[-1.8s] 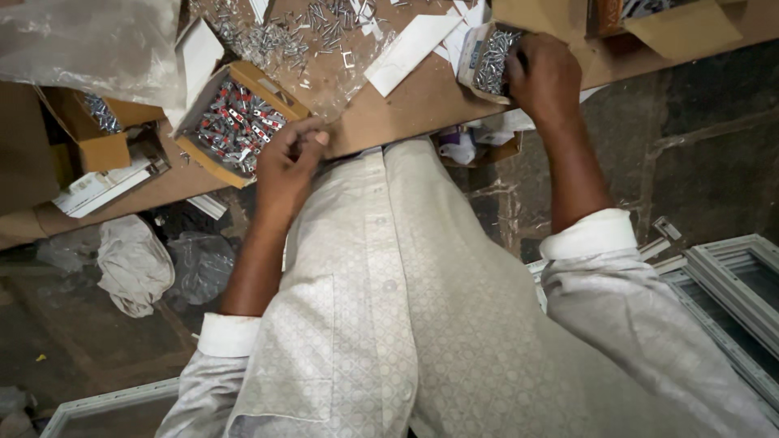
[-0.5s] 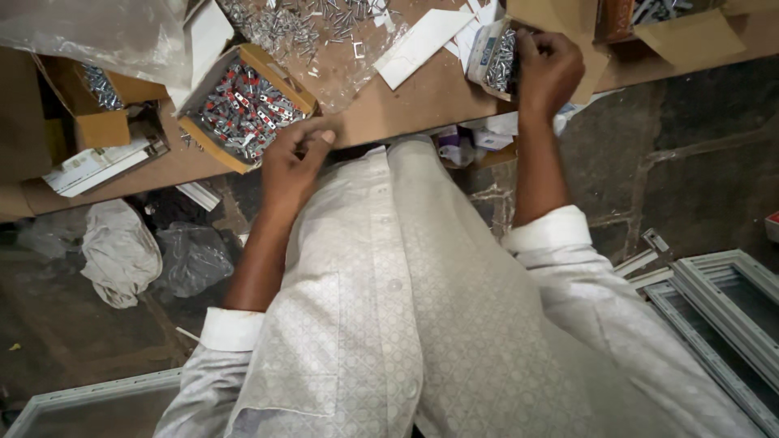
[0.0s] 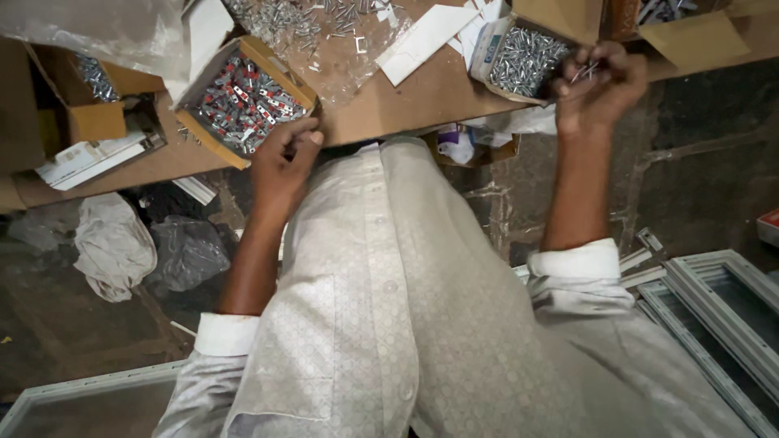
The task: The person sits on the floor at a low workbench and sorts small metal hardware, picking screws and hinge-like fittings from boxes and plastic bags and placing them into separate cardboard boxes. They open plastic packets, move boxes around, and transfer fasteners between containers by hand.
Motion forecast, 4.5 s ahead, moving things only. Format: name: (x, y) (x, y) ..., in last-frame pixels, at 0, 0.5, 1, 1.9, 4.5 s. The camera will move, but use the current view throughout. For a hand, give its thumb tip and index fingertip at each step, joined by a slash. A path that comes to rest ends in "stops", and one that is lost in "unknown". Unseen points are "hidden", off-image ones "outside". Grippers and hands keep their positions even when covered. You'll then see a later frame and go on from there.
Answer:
left hand: (319, 138)/(315, 122) (325, 133)/(323, 119) (326, 137)/(323, 122) (329, 137)/(326, 122) (292, 142)/(288, 130)
right hand: (612, 49)/(596, 61) (540, 62)/(548, 57) (542, 68)/(540, 59) (533, 54)/(537, 48) outside

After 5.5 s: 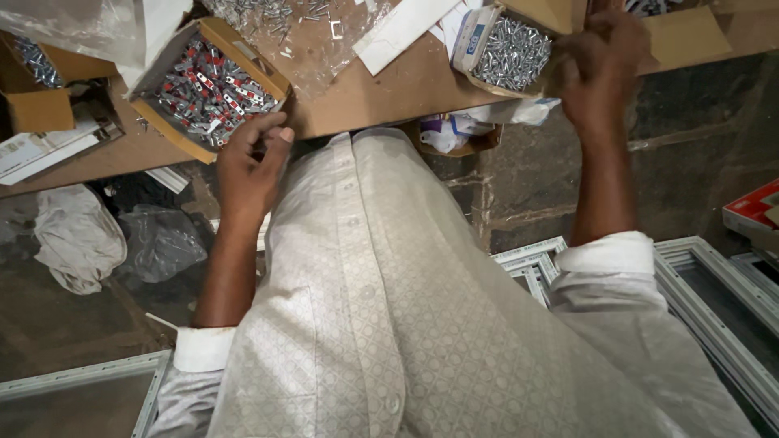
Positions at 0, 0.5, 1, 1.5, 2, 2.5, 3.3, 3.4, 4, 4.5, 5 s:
left hand: (287, 135)/(281, 118) (285, 136)/(278, 118) (289, 136)/(281, 118) (294, 129)/(286, 111) (292, 134)/(284, 115) (292, 139)/(285, 121) (304, 151)/(298, 134) (304, 152)/(298, 135) (286, 169)/(276, 152) (293, 164)/(286, 146) (290, 170)/(282, 153)
right hand: (574, 73)/(568, 58) (575, 70)/(570, 58) (516, 92)/(538, 48) (501, 84)/(521, 45) (530, 87)/(544, 68) (540, 94)/(531, 80) (555, 96)/(536, 94) (554, 99)/(544, 100) (539, 86)/(536, 86) (599, 35)/(600, 37) (528, 94)/(510, 88)

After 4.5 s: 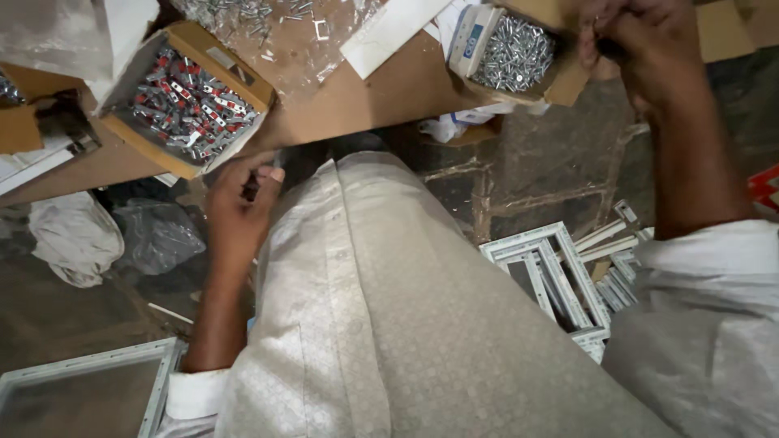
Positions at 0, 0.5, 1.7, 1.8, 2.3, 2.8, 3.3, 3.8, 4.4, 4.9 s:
left hand: (277, 175)/(270, 156) (274, 181)/(265, 163) (277, 179)/(264, 154) (279, 177)/(265, 152) (275, 177)/(261, 154) (282, 175)/(269, 152) (284, 179)/(268, 154) (282, 170)/(266, 145) (267, 128)/(252, 107) (251, 130)/(235, 112)
right hand: (606, 30)/(607, 32) (528, 91)/(508, 85) (539, 87)/(508, 91) (539, 87)/(507, 91) (539, 85)/(512, 84) (552, 84)/(531, 76) (529, 85)/(508, 84) (516, 83)/(510, 79) (501, 61)/(501, 57) (505, 59)/(507, 57)

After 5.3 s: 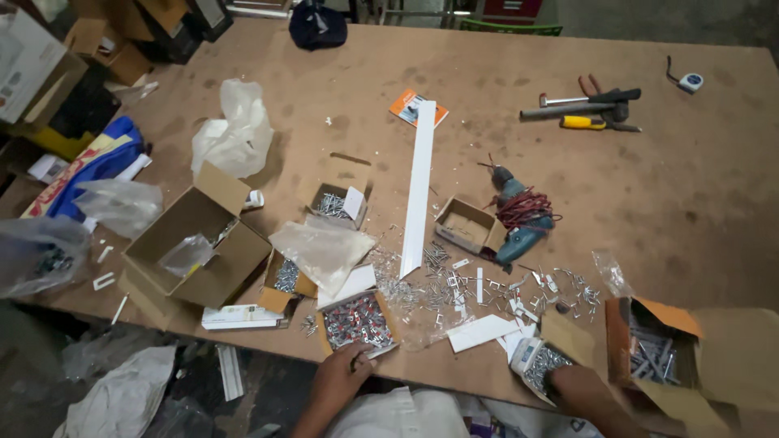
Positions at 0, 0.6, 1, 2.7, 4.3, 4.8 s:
left hand: (372, 364)/(368, 349) (378, 368)/(382, 352) (395, 363)/(397, 348) (338, 397)/(331, 381) unknown
right hand: (557, 397)/(553, 389) (579, 365)/(576, 365) (607, 371)/(599, 371) (478, 279)/(482, 274) (477, 322)/(477, 315) (465, 304)/(467, 298)

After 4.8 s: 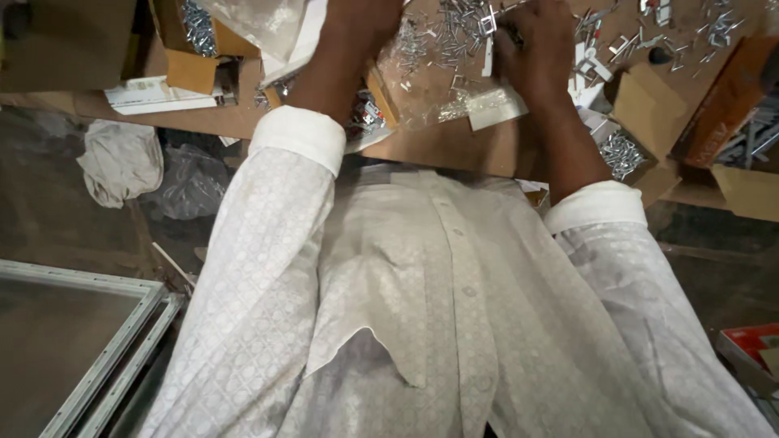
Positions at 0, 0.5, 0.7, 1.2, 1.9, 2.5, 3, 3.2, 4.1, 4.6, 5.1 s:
right hand: (501, 35)/(505, 26) (497, 113)/(501, 108) (494, 102)/(498, 99) (466, 81)/(467, 82) (526, 69)/(516, 81) (498, 53)/(488, 65) (465, 70)/(474, 67) (466, 64)/(473, 65) (492, 52)/(488, 67) (483, 60)/(482, 53) (486, 93)/(482, 97)

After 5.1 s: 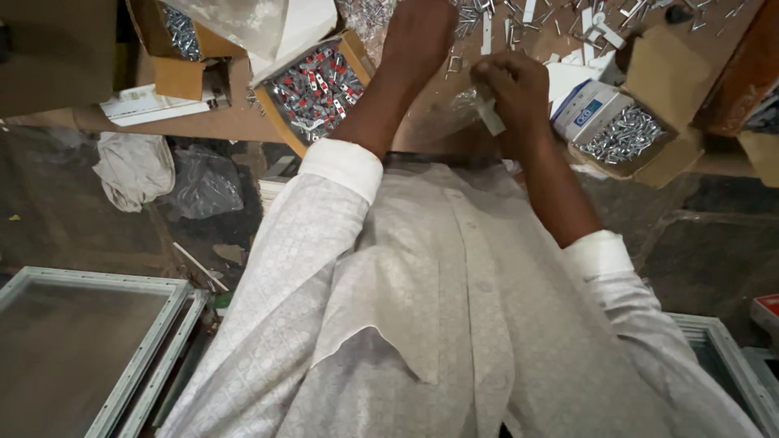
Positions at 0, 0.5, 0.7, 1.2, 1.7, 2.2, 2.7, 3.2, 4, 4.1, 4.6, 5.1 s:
handful of silver screws: hidden (499, 74) (500, 76) (456, 70) (354, 106) (324, 127) (320, 125) (317, 129) (318, 129) (317, 127) (324, 122) (370, 95)
left hand: (449, 25)/(447, 22) (452, 25)/(457, 26) (458, 29)/(458, 24) (423, 38)/(435, 35) (336, 84)/(357, 85) (302, 106)/(325, 104) (299, 105)/(323, 104) (295, 109)/(319, 108) (299, 108)/(322, 108) (298, 108)/(320, 107) (305, 101)/(327, 103) (353, 72)/(372, 66)
right hand: (486, 68)/(482, 72) (519, 53)/(501, 56) (521, 52)/(501, 54) (473, 51)/(449, 52) (477, 20)/(482, 14) (497, 35)/(481, 24) (465, 20)/(473, 13) outside (455, 25)/(458, 21) (461, 23)/(466, 20) (467, 3)/(470, 13) (400, 80)/(390, 66)

